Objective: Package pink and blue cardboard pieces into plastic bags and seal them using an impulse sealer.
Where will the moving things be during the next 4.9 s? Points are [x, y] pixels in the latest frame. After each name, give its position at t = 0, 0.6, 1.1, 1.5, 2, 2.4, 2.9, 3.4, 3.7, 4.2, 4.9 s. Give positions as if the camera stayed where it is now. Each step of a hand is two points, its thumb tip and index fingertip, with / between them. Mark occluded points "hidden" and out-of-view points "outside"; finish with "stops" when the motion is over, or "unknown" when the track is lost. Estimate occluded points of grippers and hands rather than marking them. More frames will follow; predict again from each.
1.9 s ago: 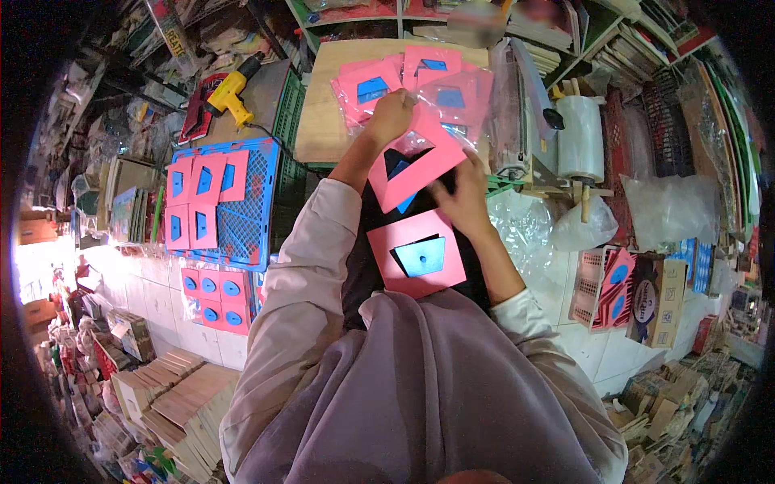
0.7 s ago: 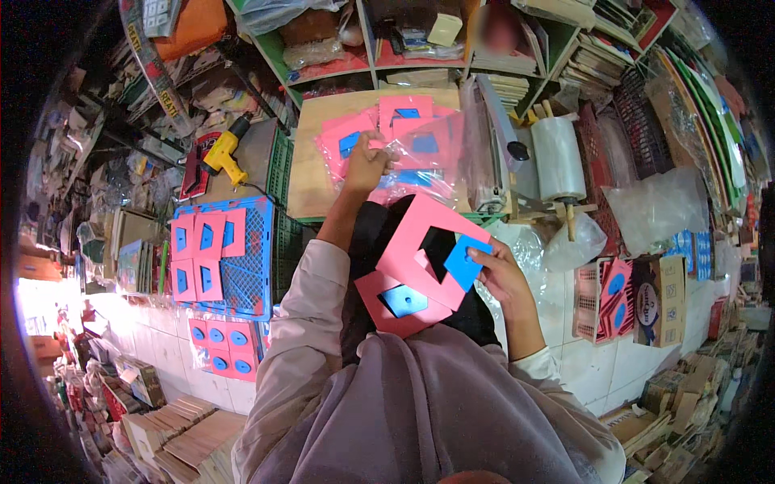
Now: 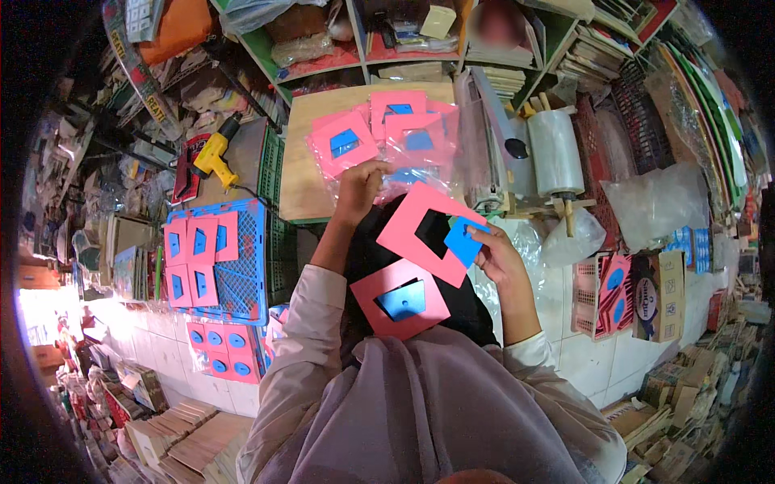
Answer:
pink cardboard frame: [432, 232] [451, 184] [407, 140] [408, 135] [395, 126] [386, 113] [406, 111] [449, 115] stops
blue trapezoid piece: [465, 241] [468, 196] [420, 156] [416, 146] [403, 139] [388, 129] [407, 121] [455, 127] [457, 128] [457, 126] [457, 122]
clear plastic film sleeve: [412, 155] [427, 153] [418, 155] [401, 153] [397, 152] [403, 152] [420, 146] [437, 147] stops
left hand: [382, 174]/[390, 165] [397, 170]/[397, 164] [404, 176]/[409, 176] [384, 132]/[374, 131] [388, 147]/[388, 144] [371, 131]/[368, 131] [389, 126]/[389, 123] [443, 134]/[435, 122] [446, 133]/[440, 124] [447, 133]/[441, 131] [450, 128]/[444, 125]
right hand: [472, 230]/[464, 224] [477, 191]/[475, 181] [429, 153]/[426, 149] [425, 148]/[422, 147] [407, 144]/[407, 150] [512, 201]/[512, 208] [542, 176]/[552, 177] [530, 152]/[535, 142] [488, 134]/[492, 121] [477, 141]/[485, 123] [510, 126]/[506, 136]

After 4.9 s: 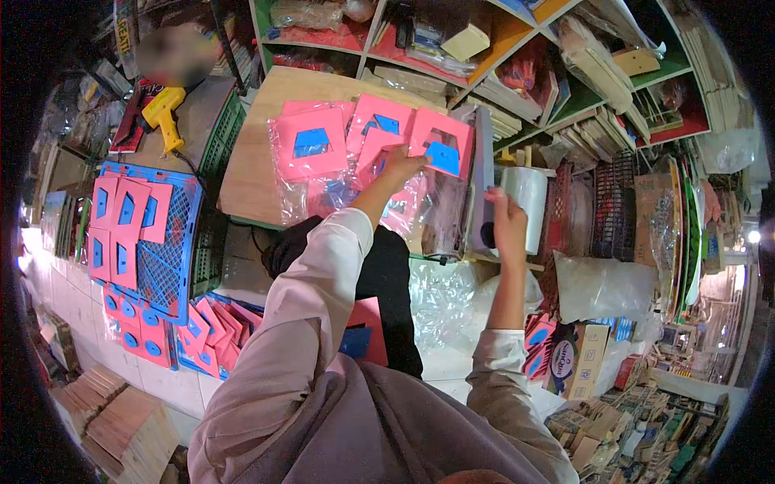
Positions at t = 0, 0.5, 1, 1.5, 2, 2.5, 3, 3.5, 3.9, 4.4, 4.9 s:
pink cardboard frame: [440, 143] [441, 143] [438, 138] [363, 129] [360, 136] stops
blue trapezoid piece: [442, 157] [444, 159] [441, 152] [371, 141] [356, 151] stops
pink frame with blue inset: [361, 335] [361, 335] [361, 335] [361, 335] [361, 335] [337, 347] [393, 313] [445, 220] [417, 170] [412, 156] [406, 146]
clear plastic film sleeve: [409, 179] [410, 181] [410, 178] [383, 167] [377, 173] [380, 177] [385, 179] [394, 176] [389, 183] [383, 167] [383, 164]
left hand: [431, 159]/[425, 152] [432, 160]/[426, 153] [423, 151]/[403, 128] [390, 148]/[364, 115] [399, 181]/[390, 151] [392, 196]/[395, 175] [386, 198]/[402, 182] [388, 199]/[413, 183] [404, 229]/[405, 170] [397, 177]/[395, 168] [396, 167]/[391, 153]
right hand: [502, 190]/[489, 194] [462, 200]/[475, 200] [503, 192]/[497, 188] [458, 216]/[460, 217] [395, 285]/[402, 284] [358, 354]/[382, 342] [422, 302]/[429, 273] [464, 223]/[470, 209] [436, 180]/[445, 169] [432, 163]/[443, 151] [419, 157]/[436, 146]

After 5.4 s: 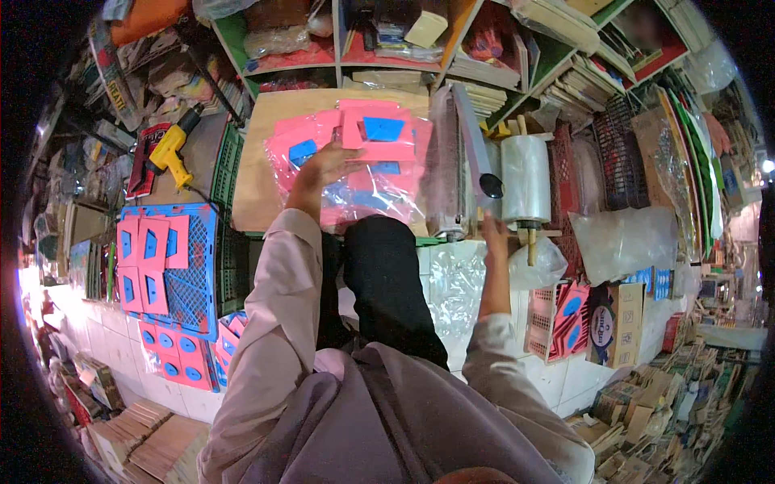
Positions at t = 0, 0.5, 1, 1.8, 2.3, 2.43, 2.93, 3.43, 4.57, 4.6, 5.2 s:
pink frame with blue inset: [378, 131] [417, 135] [425, 137] [427, 135] [427, 131] [428, 130] [430, 130] [426, 128] [398, 141] [398, 143] [409, 149]
clear plastic film sleeve: [375, 163] [394, 166] [395, 169] [394, 168] [394, 167] [396, 166] [396, 168] [393, 165] [369, 172] [370, 175] [363, 164]
left hand: [361, 149]/[359, 144] [401, 152]/[398, 144] [412, 151]/[411, 142] [414, 155]/[410, 150] [412, 152]/[411, 149] [413, 152]/[413, 149] [415, 151]/[414, 145] [409, 148]/[409, 143] [412, 188]/[395, 152] [408, 188]/[392, 150] [385, 186]/[387, 179]
right hand: [485, 216]/[492, 219] [526, 217]/[535, 215] [458, 161]/[465, 142] [451, 157]/[459, 137] [523, 148]/[503, 141] [500, 151]/[489, 152] [455, 179]/[468, 173] [467, 169]/[479, 160] [434, 209]/[434, 212] [428, 208]/[428, 211] [183, 232]/[181, 223]

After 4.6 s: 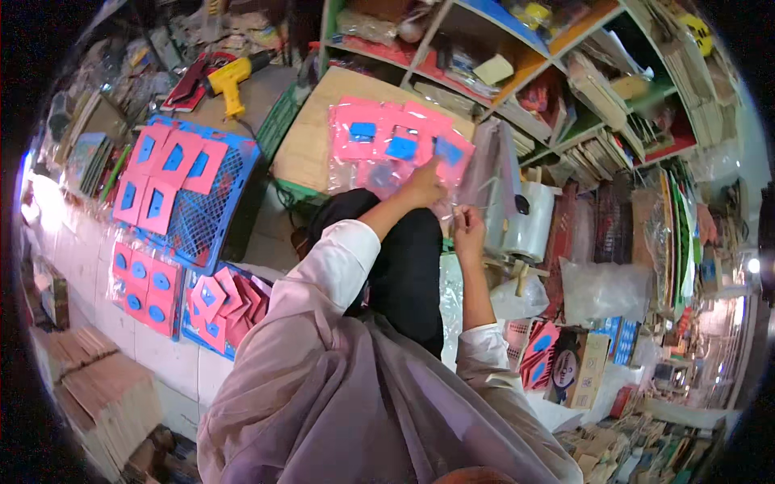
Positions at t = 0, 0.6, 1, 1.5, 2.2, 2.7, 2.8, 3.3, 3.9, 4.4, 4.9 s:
pink cardboard frame: [177, 157] [177, 157] [178, 161] [183, 162] [404, 180] [410, 266] [413, 268] [413, 270] [489, 277] [400, 236] [410, 229]
blue trapezoid piece: [174, 157] [174, 157] [177, 164] [186, 167] [412, 194] [411, 261] [408, 264] [391, 263] [365, 288] hidden hidden
clear plastic film sleeve: [419, 169] [415, 158] [402, 158] [403, 159] [401, 155] [417, 168] [417, 169] [420, 170] [418, 167] [418, 167] [428, 175]
left hand: [448, 191]/[443, 155] [430, 182]/[432, 178] [428, 203]/[432, 199] [432, 210]/[437, 206] [437, 160]/[440, 157] [417, 169]/[423, 167] [418, 171]/[423, 169] [423, 188]/[421, 170] [410, 166]/[420, 163] [411, 155]/[422, 151] [403, 173]/[415, 165]
right hand: [460, 212]/[458, 215] [224, 155]/[225, 146] [184, 164]/[180, 159] [194, 164]/[192, 163] [432, 205]/[429, 201] [415, 262]/[450, 239] [420, 263]/[453, 241] [406, 260]/[408, 253] [514, 290]/[510, 281] [420, 259]/[415, 253] [465, 287]/[456, 295]

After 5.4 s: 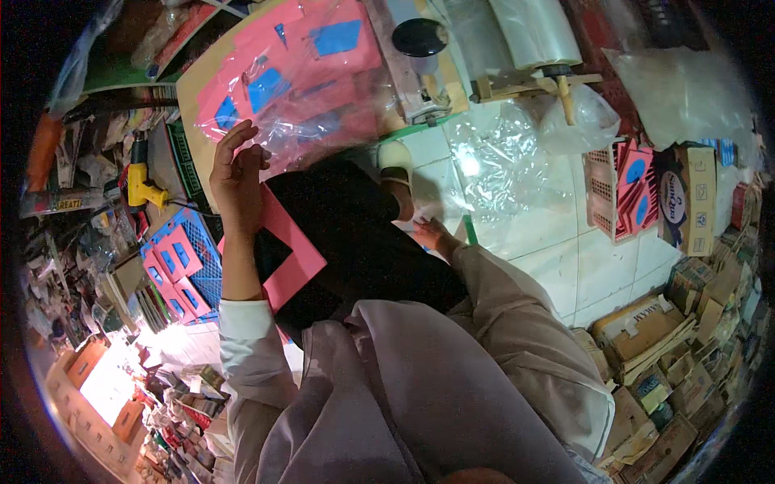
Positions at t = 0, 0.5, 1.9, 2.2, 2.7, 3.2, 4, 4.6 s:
pink cardboard frame: [271, 248] [271, 248] [271, 248] [271, 248] [271, 248] [271, 248] [271, 248] [328, 221]
blue trapezoid piece: hidden hidden [468, 213] [472, 193] [404, 168] [386, 148] [356, 183] [384, 169]
clear plastic film sleeve: [303, 103] [297, 89] [277, 92] [281, 97] [284, 106] [287, 99] [287, 102] [295, 101]
left hand: [254, 150]/[251, 128] [251, 158]/[248, 151] [301, 95]/[305, 78] [272, 95]/[286, 84] [279, 123]/[283, 112] [286, 120]/[297, 107] [293, 125]/[305, 113] [301, 127]/[310, 112]
right hand: [420, 235]/[415, 233] [434, 238]/[423, 240] [459, 237]/[450, 200] [454, 209]/[457, 198] [409, 185]/[380, 175] [385, 180]/[364, 144] [347, 168]/[339, 156] [395, 174]/[401, 151]

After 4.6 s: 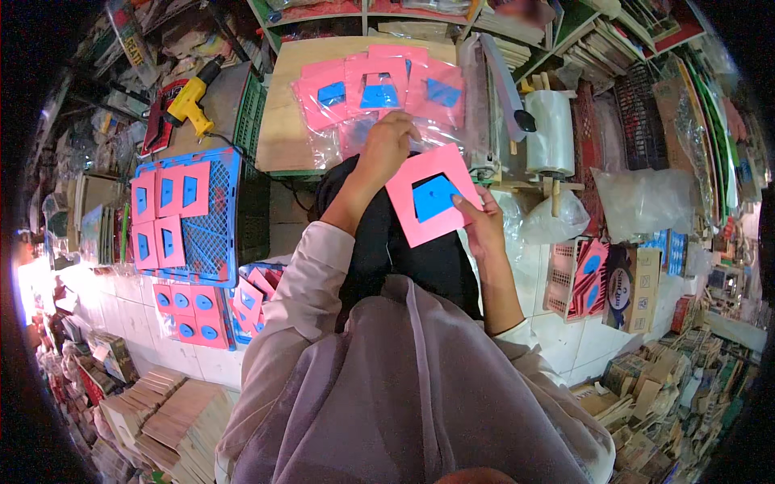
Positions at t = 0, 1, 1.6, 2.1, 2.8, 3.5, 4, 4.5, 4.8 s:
pink cardboard frame: [434, 195] [415, 90] [414, 75] [408, 74] [455, 86] stops
blue trapezoid piece: [435, 197] [415, 93] [414, 81] [413, 77] [451, 89] stops
clear plastic film sleeve: [409, 116] [400, 111] [398, 105] [402, 111] [426, 119] stops
roll of clear plastic film: [549, 133] [549, 133] [549, 133] [549, 133] [550, 131] [549, 114] stops
left hand: [402, 136]/[415, 129] [422, 168]/[435, 137] [405, 97]/[401, 91] [390, 100]/[392, 91] [441, 105]/[440, 96] stops
right hand: [458, 197]/[463, 185] [436, 100]/[448, 98] [430, 90]/[446, 83] [508, 153]/[507, 160] [549, 171]/[555, 169] [488, 103]/[490, 87] [494, 104]/[496, 95] [495, 104]/[493, 94] [499, 72]/[496, 63]

